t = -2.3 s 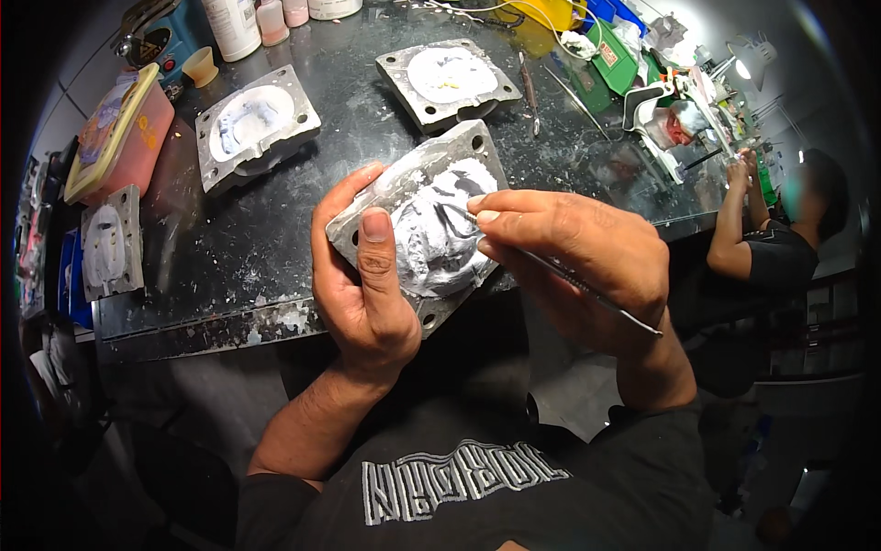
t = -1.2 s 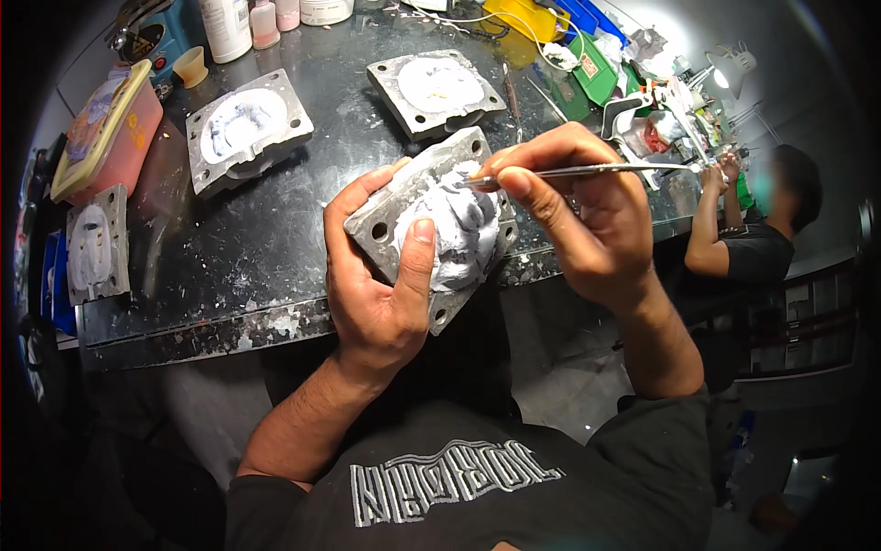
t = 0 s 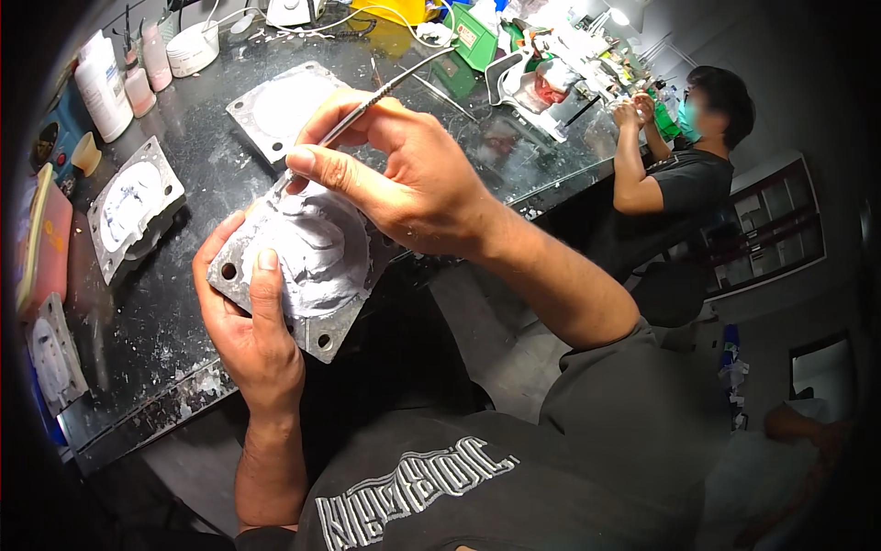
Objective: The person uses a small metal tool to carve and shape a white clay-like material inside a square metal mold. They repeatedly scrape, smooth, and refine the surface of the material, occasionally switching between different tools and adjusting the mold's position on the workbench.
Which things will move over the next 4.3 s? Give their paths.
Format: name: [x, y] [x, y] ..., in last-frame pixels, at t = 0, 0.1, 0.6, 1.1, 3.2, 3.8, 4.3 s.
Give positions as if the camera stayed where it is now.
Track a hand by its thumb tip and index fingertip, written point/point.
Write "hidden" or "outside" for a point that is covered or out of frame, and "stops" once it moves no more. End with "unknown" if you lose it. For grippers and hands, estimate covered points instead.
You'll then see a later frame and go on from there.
square metal mold with raised white plaster: [303, 256] [303, 258] [308, 260] [306, 261] [310, 261] [294, 230] [286, 227]
thin metal carving tool: [365, 110] [364, 112] [365, 118] [364, 124] [379, 218] [422, 190] [364, 276]
left hand: [261, 256]/[242, 219] [260, 255]/[240, 219] [275, 250]/[245, 217] [275, 246]/[245, 216] [273, 245]/[252, 219] [240, 186]/[255, 176] [225, 172]/[247, 165]
right hand: [297, 167]/[301, 159] [303, 171]/[303, 159] [308, 174]/[308, 166] [307, 186]/[303, 170] [311, 223]/[317, 214] [382, 185]/[376, 158] [315, 249]/[314, 231]

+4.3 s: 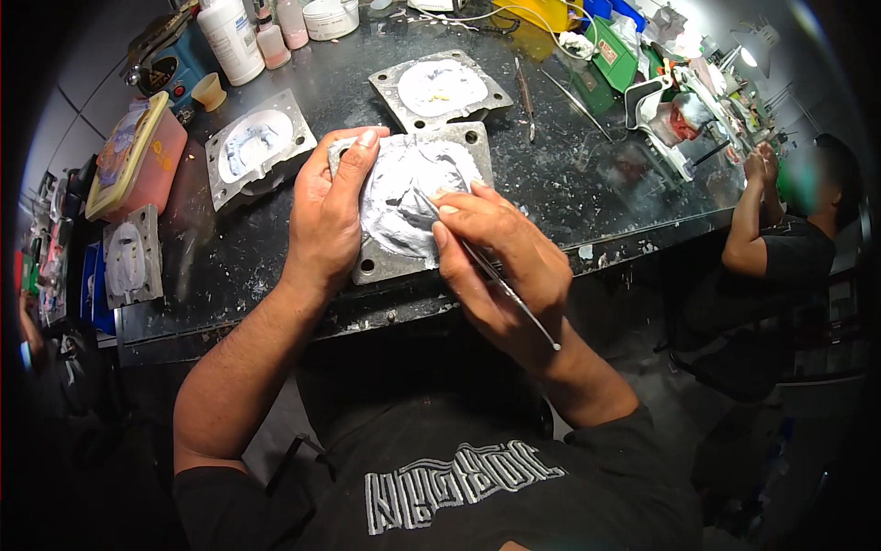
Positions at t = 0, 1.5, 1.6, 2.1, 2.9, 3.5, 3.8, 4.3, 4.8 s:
square metal mold with raised white plaster: [416, 201] [412, 199] [412, 197] [420, 181] stops
thin metal carving tool: [486, 267] [471, 268] [472, 274] [541, 130] [496, 115] [473, 116] [487, 112] [492, 128] [492, 129]
left hand: [365, 136]/[386, 134] [360, 139]/[378, 138] [355, 140]/[376, 139] [379, 116]/[399, 126] stops
right hand: [443, 230]/[448, 212] [430, 218]/[441, 206] [426, 227]/[441, 217] [475, 131]/[469, 138] [454, 125]/[452, 134] [438, 128]/[435, 140] [454, 118]/[448, 127] [440, 147]/[440, 145] [433, 153]/[436, 149]

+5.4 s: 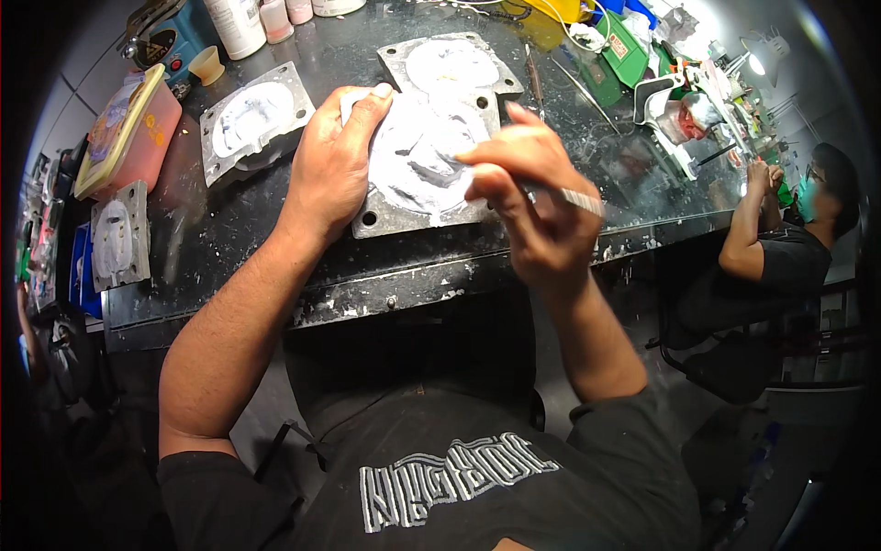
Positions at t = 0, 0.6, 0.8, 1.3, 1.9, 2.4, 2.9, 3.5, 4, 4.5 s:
thin metal carving tool: [529, 185] [466, 301] [475, 315] [466, 308] [533, 223] [585, 172] [564, 206] [527, 192] [503, 197] [486, 205]
left hand: [384, 87]/[398, 101] [403, 95]/[398, 102] [401, 98]/[394, 104] [403, 101]/[391, 103] [407, 102]/[395, 96] [380, 84]/[392, 99] [365, 79]/[393, 97] [372, 84]/[399, 94] [372, 88]/[396, 95] [375, 96]/[389, 97]
right hand: [470, 177]/[462, 162] [464, 283]/[450, 272] [463, 258]/[440, 291] [443, 254]/[431, 282] [534, 175]/[493, 160] [596, 167]/[560, 132] [523, 187]/[524, 164] [470, 165]/[474, 146] [456, 159]/[461, 140] [446, 156]/[445, 138]

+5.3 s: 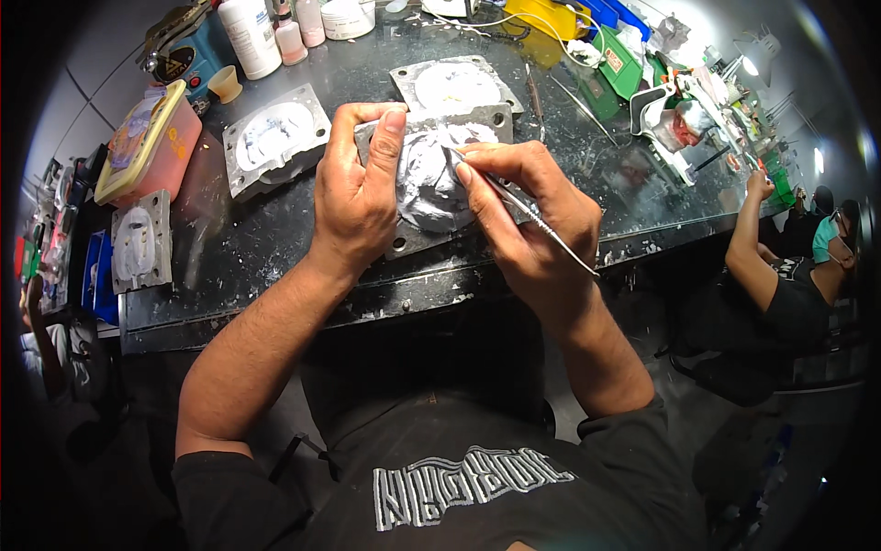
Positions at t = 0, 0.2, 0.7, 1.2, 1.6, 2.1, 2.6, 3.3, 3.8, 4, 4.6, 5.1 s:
thin metal carving tool: [520, 208] [523, 201] [519, 241] [513, 213] [522, 212] [521, 206] [500, 227] [519, 166] [478, 176] [534, 142] [518, 186] [518, 210]
left hand: [392, 114]/[404, 110] [391, 117]/[403, 115] [381, 108]/[398, 112] [382, 107]/[398, 113] [383, 106]/[400, 114] [382, 106]/[398, 112] [380, 104]/[398, 113] [369, 98]/[403, 109] [363, 98]/[405, 113] [366, 98]/[405, 112] [392, 112]/[403, 114] [401, 117]/[400, 119]
right hand: [470, 177]/[478, 161] [471, 164]/[476, 147] [467, 211]/[468, 190] [464, 202]/[471, 180] [465, 188]/[473, 173] [470, 191]/[472, 176] [455, 191]/[460, 180] [464, 135]/[470, 124] [424, 148]/[423, 134] [460, 124]/[462, 113] [461, 158]/[471, 145] [462, 167]/[471, 155]

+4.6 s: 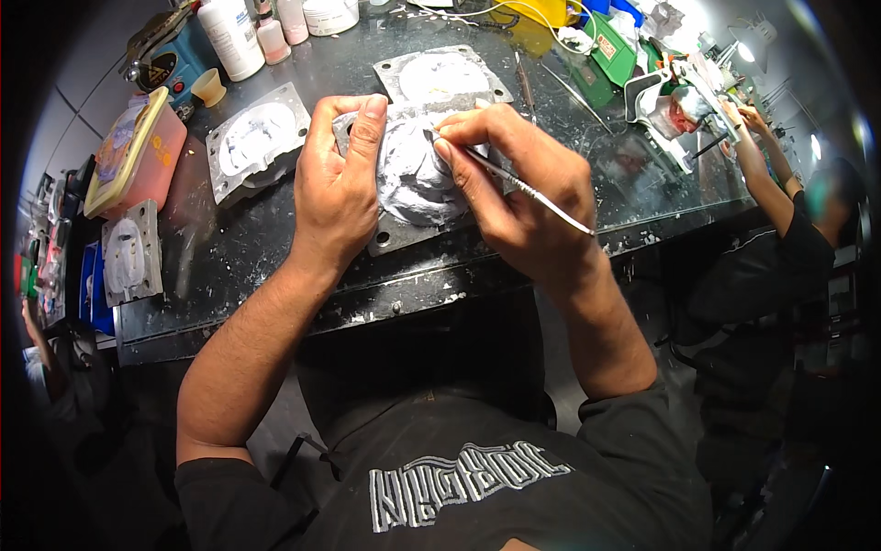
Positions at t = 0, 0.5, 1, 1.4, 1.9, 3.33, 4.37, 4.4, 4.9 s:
thin metal carving tool: [509, 180] [511, 206] [516, 172] [525, 125] [487, 191] [539, 141] [515, 182] [518, 178] [472, 219]
left hand: [375, 107]/[388, 109] [384, 111]/[383, 113] [377, 107]/[383, 113] [378, 109]/[382, 113] [375, 110]/[377, 115] [378, 106]/[372, 115] [380, 111]/[371, 117] stops
right hand: [448, 152]/[458, 138] [449, 162]/[458, 149] [452, 143]/[463, 134] [458, 140]/[455, 126] [433, 151]/[440, 139] [460, 128]/[463, 120] [460, 161]/[461, 145] [462, 160]/[462, 146] [443, 168]/[437, 151]

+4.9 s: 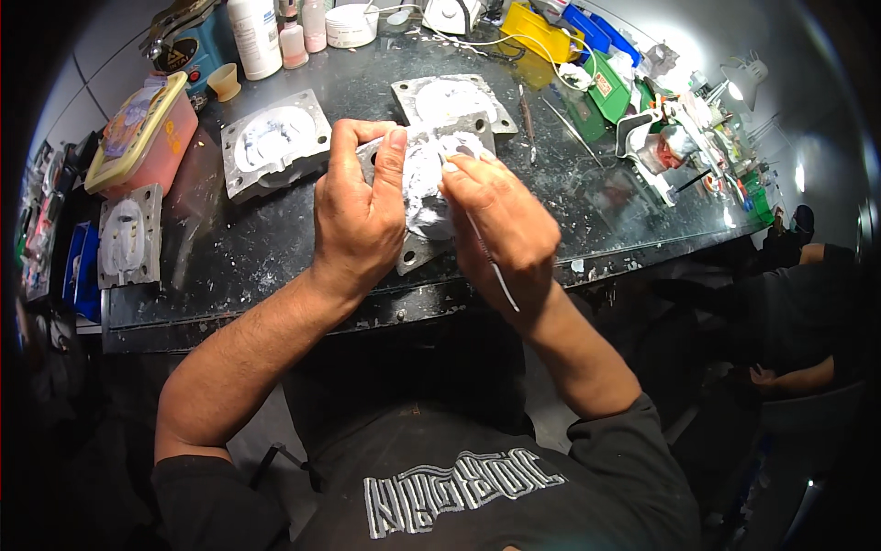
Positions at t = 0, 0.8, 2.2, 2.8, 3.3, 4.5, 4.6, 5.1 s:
square metal mold with raised white plaster: [439, 191] [443, 189] [435, 193] [433, 191] [435, 192] [432, 181] [426, 182] [424, 204]
thin metal carving tool: [479, 237] [521, 213] [527, 229] [529, 220] [553, 179] [614, 224] [603, 227] [532, 274]
left hand: [398, 135]/[388, 138] [403, 131]/[392, 133] [390, 130]/[394, 136] [392, 131]/[390, 137] [394, 129]/[394, 138] [385, 121]/[391, 131] [379, 120]/[387, 134] [382, 135]/[390, 156]
right hand: [455, 189]/[454, 172] [480, 168]/[479, 146] [485, 207]/[482, 188] [482, 198]/[489, 181] [506, 173]/[512, 151] [610, 210]/[576, 204] [585, 227]/[553, 221] [484, 271]/[482, 262]

